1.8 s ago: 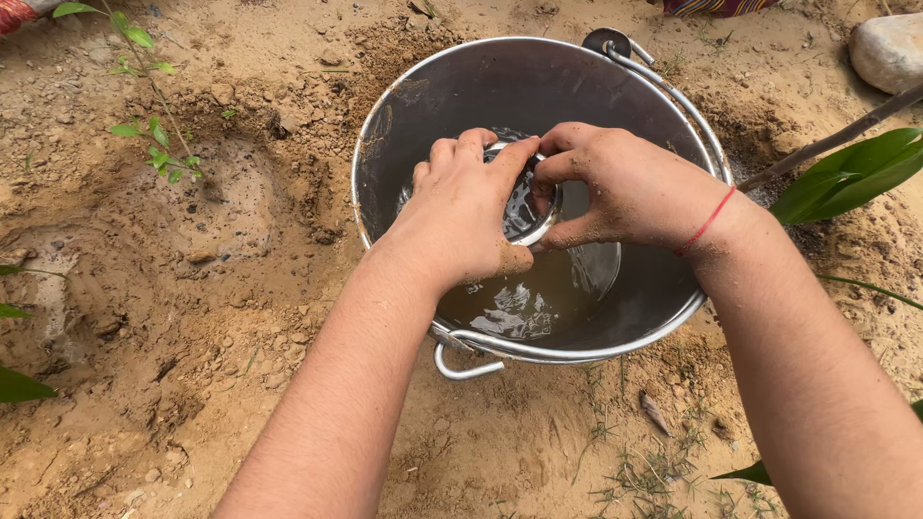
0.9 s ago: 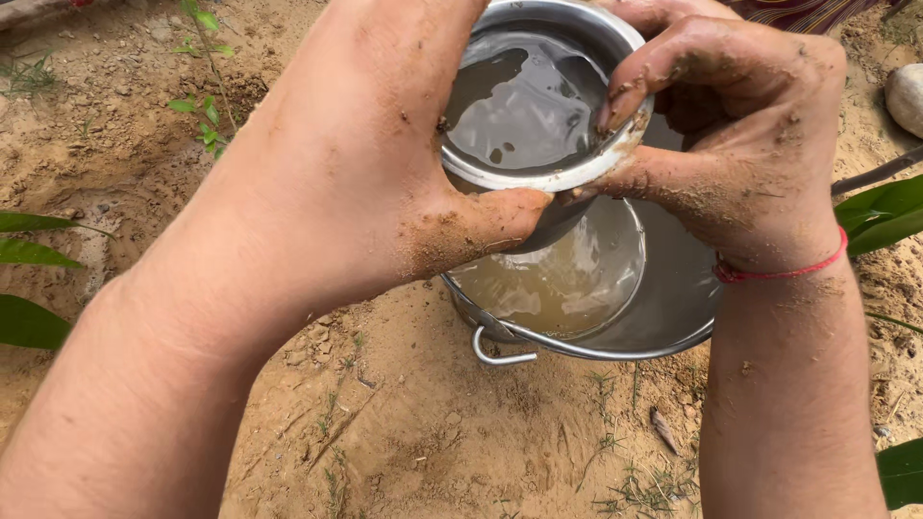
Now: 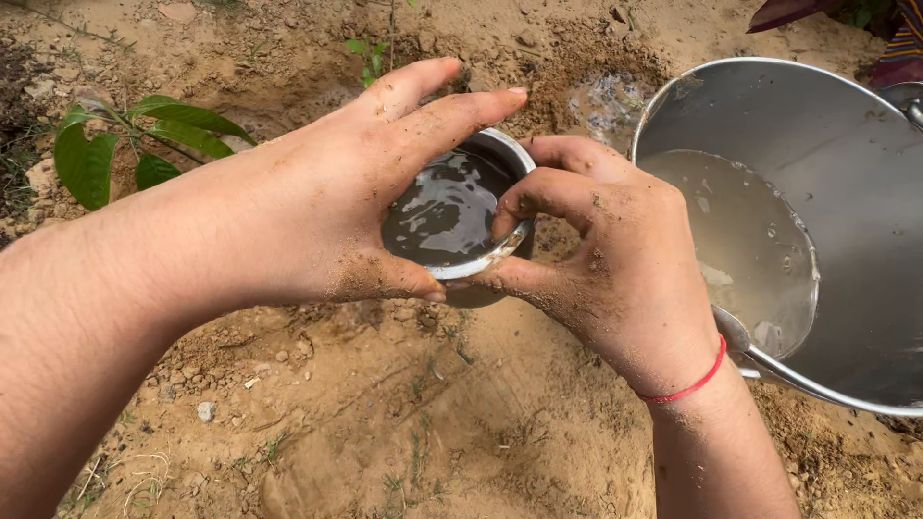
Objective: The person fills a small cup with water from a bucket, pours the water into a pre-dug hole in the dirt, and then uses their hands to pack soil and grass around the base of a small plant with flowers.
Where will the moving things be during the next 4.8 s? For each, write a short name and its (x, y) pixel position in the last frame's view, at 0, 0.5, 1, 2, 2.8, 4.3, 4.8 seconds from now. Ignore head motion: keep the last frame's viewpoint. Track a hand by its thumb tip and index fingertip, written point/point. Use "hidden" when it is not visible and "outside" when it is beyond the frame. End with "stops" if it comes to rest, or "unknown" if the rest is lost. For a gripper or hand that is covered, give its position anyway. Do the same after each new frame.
small steel cup: (454, 213) (375, 232) (365, 234) (354, 202) stops
left hand: (437, 304)/(517, 91) (348, 288)/(413, 175) (339, 279)/(400, 178) (330, 219)/(380, 154) (328, 204)/(335, 200) (332, 230)/(322, 219) (292, 230)/(318, 217)
right hand: (486, 267)/(506, 209) (383, 263)/(401, 229) (369, 253)/(385, 230) (336, 220)/(362, 153) (332, 218)/(361, 156) (320, 211)/(361, 174) (315, 200)/(370, 162)

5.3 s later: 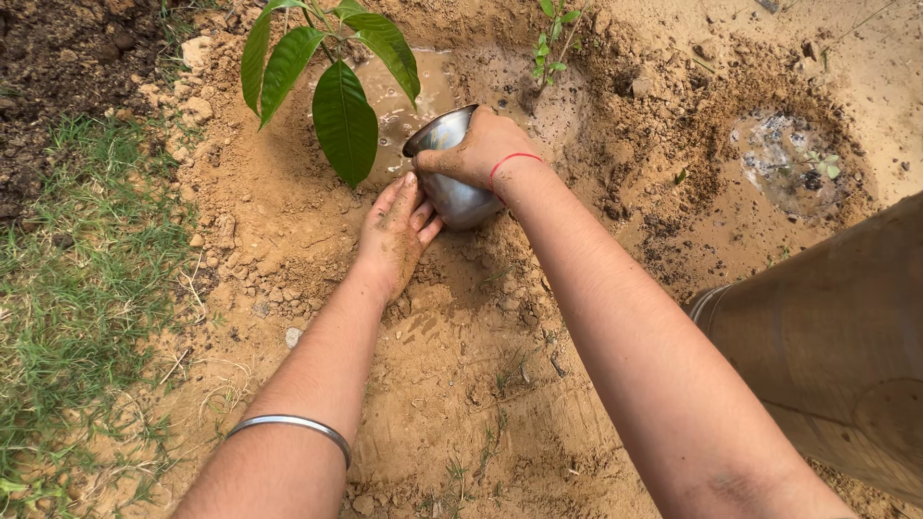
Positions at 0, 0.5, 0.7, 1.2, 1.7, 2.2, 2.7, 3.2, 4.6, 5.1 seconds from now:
small steel cup: (453, 170) (444, 168) (443, 166) (442, 153) (444, 166) (530, 182) (739, 246) hidden (892, 396) (863, 391)
left hand: (406, 179)/(416, 172) (402, 179)/(412, 174) (389, 176)/(412, 177) (373, 173)/(420, 173) (409, 179)/(412, 178) (507, 187)/(483, 144) (728, 296)/(647, 172) unknown
right hand: (421, 167)/(479, 130) (407, 174)/(466, 133) (403, 177)/(457, 143) (399, 183)/(451, 106) (413, 187)/(478, 140) (495, 175)/(570, 146) (659, 239)/(765, 207) unknown

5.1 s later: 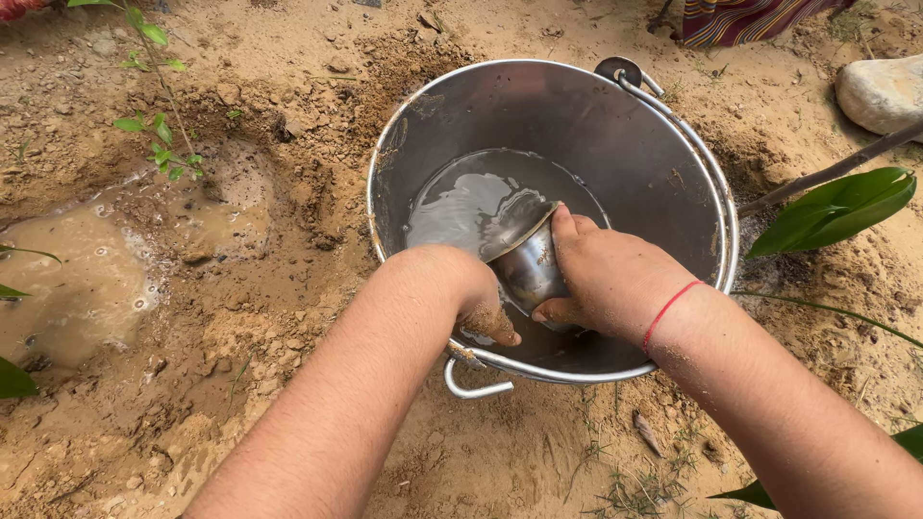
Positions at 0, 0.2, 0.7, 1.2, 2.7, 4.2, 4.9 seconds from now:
small steel cup: (531, 259) (536, 249) (534, 208) (531, 238) (511, 158) (244, 217) (222, 210)
left hand: (513, 356)/(480, 321) (531, 346)/(487, 274) (552, 316)/(483, 210) (494, 288)/(466, 216) (525, 252)/(437, 20) (251, 247)/(238, 204) (240, 271)/(213, 197)
right hand: (543, 316)/(561, 200) (538, 300)/(581, 222) (549, 289)/(571, 173) (534, 298)/(529, 215) (537, 214)/(540, 197) (242, 218)/(249, 208) (213, 219)/(233, 186)

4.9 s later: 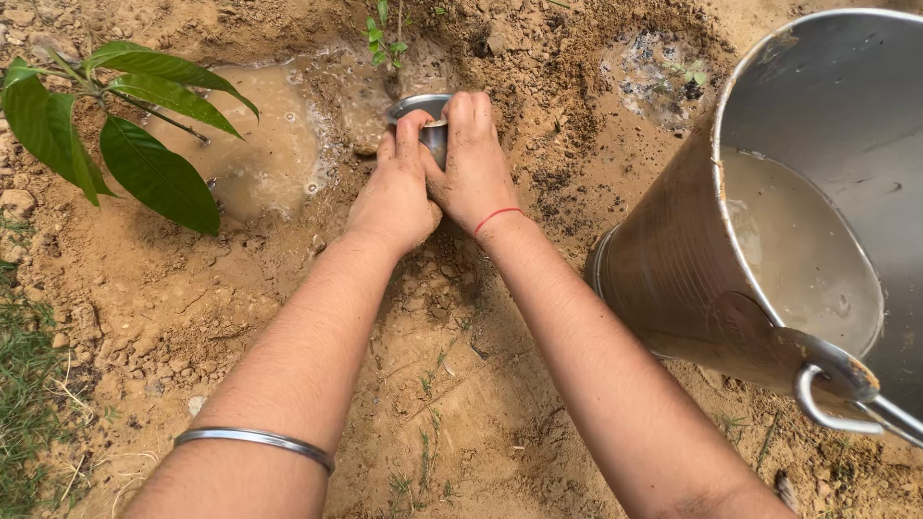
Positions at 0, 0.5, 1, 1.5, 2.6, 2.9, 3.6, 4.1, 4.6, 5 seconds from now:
small steel cup: (430, 137) (425, 139) (417, 139) (404, 141) (389, 142) (386, 142) (390, 137) (399, 134) (394, 135) (427, 148)
left hand: (422, 207)/(426, 121) (395, 191)/(414, 107) (387, 195)/(396, 97) (376, 192)/(376, 96) (363, 197)/(349, 107) (365, 193)/(346, 106) (364, 179)/(350, 94) (367, 163)/(352, 83) (365, 182)/(356, 92) (402, 227)/(421, 136)
right hand: (416, 144)/(449, 115) (401, 156)/(436, 97) (389, 164)/(420, 84) (377, 170)/(397, 78) (373, 180)/(366, 86) (370, 181)/(361, 87) (368, 168)/(371, 73) (371, 156)/(386, 68) (368, 164)/(390, 69) (402, 183)/(448, 132)

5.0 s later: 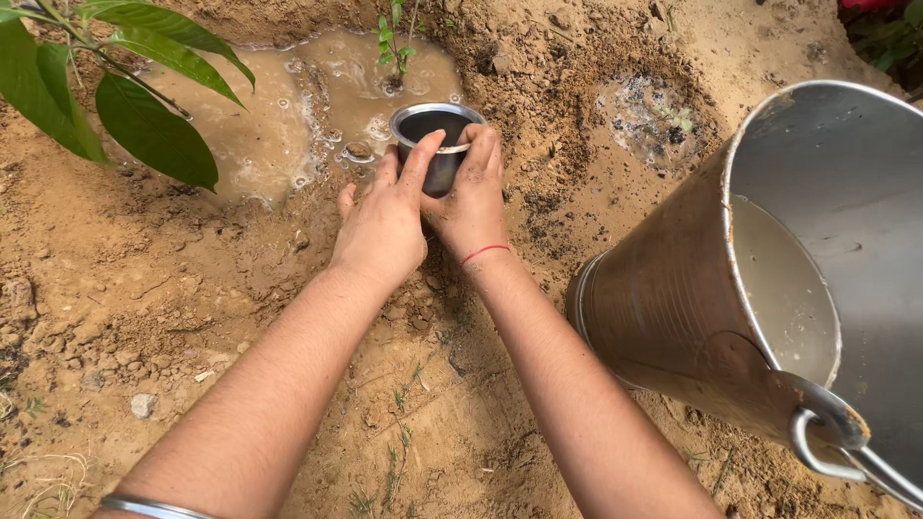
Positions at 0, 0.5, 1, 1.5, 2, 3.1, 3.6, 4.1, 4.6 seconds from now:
small steel cup: (437, 148) (455, 177) (540, 145) (899, 136) outside (753, 331) (735, 336) (797, 365) (647, 444)
steel bucket with handle: (764, 288) (764, 288) (764, 288) (764, 288) (764, 288) (708, 292) (731, 299) (716, 303) (539, 321)
left hand: (402, 228)/(436, 137) (431, 261)/(451, 207) (512, 301)/(557, 190) outside outside (679, 260)/(709, 177) (690, 259)/(706, 160) (658, 286)/(671, 171) outside/(215, 281)
right hand: (407, 181)/(465, 136) (440, 229)/(483, 202) (505, 231)/(584, 207) (827, 289)/outside outside outside outside outside (800, 368)/(829, 198)

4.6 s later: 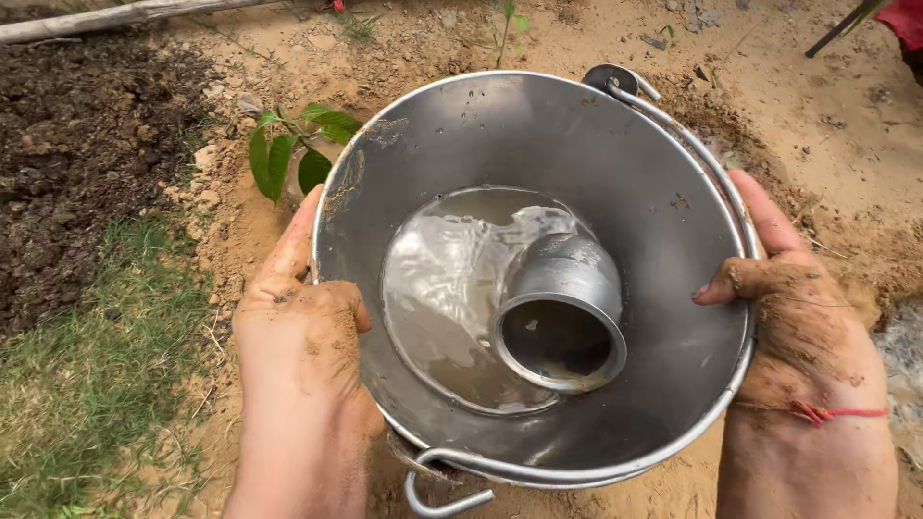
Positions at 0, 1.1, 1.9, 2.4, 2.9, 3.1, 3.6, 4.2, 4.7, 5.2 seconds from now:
small steel cup: (562, 317) (168, 399) outside outside outside outside outside hidden hidden hidden
steel bucket with handle: (534, 281) (266, 329) (192, 359) stops
left hand: (367, 306)/(334, 191) outside outside outside outside outside outside outside outside outside
right hand: (711, 295)/(726, 173) (380, 252)/(348, 141) (91, 396)/(41, 331) (46, 400)/(0, 331) unknown

